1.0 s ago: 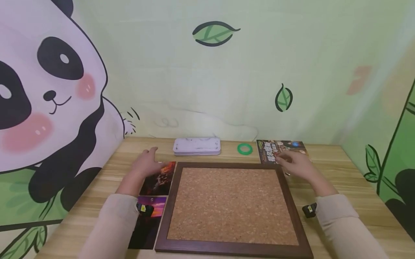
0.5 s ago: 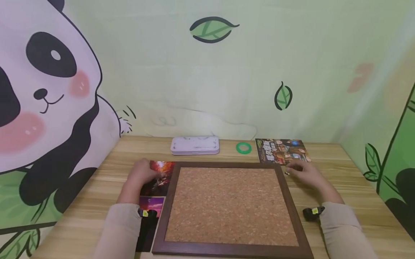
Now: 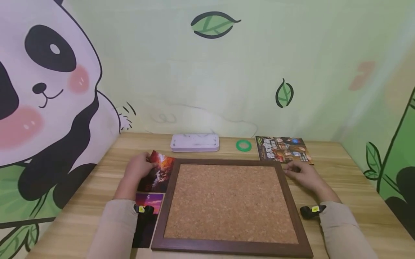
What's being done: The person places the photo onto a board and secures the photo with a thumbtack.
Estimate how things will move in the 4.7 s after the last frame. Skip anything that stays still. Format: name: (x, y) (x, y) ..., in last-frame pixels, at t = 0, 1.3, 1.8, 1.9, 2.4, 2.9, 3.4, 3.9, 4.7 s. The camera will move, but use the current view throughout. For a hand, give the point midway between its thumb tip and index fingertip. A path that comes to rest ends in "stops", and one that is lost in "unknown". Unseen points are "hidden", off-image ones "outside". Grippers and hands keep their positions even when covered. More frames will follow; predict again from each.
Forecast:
red autumn forest photo: (158, 173) (156, 160) (155, 158) (154, 158) (156, 150) (186, 176) (197, 190) (200, 195) (200, 198)
small metal thumbtack: (283, 170) (283, 165) (284, 166) (284, 166) (287, 160) (277, 156) (258, 161) (218, 166) (202, 176)
left hand: (156, 160) (151, 147) (151, 146) (150, 146) (146, 134) (179, 157) (192, 170) (195, 174) (195, 177)
right hand: (276, 167) (275, 164) (277, 163) (277, 162) (280, 157) (270, 154) (252, 158) (214, 163) (199, 172)

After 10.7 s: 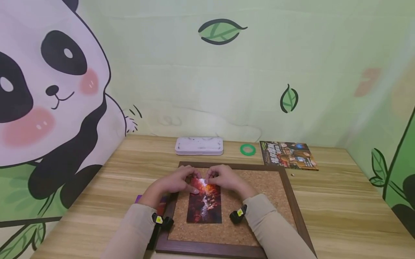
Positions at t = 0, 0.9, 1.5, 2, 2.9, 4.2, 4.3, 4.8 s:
purple sunset photo: (160, 208) (160, 208) (160, 208) (160, 208) (160, 208) (160, 208) (160, 208) (150, 215)
left hand: (199, 181) (198, 181) (199, 181) (198, 180) (197, 178) (163, 182) stops
right hand: (204, 176) (205, 175) (205, 175) (204, 171) (248, 164) (285, 167) stops

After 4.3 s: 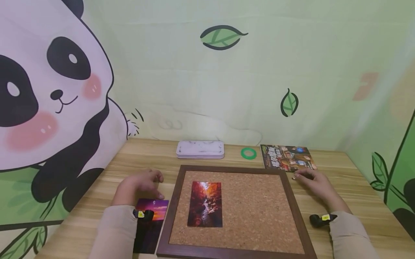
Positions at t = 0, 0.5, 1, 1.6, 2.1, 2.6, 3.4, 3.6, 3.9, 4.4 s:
purple sunset photo: (150, 226) (154, 217) (154, 203) (153, 203) (154, 204) (154, 204) (154, 205) (152, 198) (156, 183) (198, 160)
left hand: (165, 185) (164, 185) (158, 180) (158, 183) (159, 183) (159, 184) (157, 183) (152, 175) (154, 162) (183, 148)

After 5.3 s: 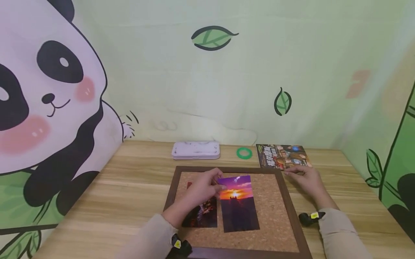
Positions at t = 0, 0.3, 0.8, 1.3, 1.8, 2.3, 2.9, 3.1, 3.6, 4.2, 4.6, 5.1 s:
small metal thumbtack: (285, 170) (284, 170) (273, 158) (240, 165) (238, 179) (237, 183) stops
right hand: (277, 169) (277, 168) (266, 156) (236, 164) (233, 175) (233, 179) stops

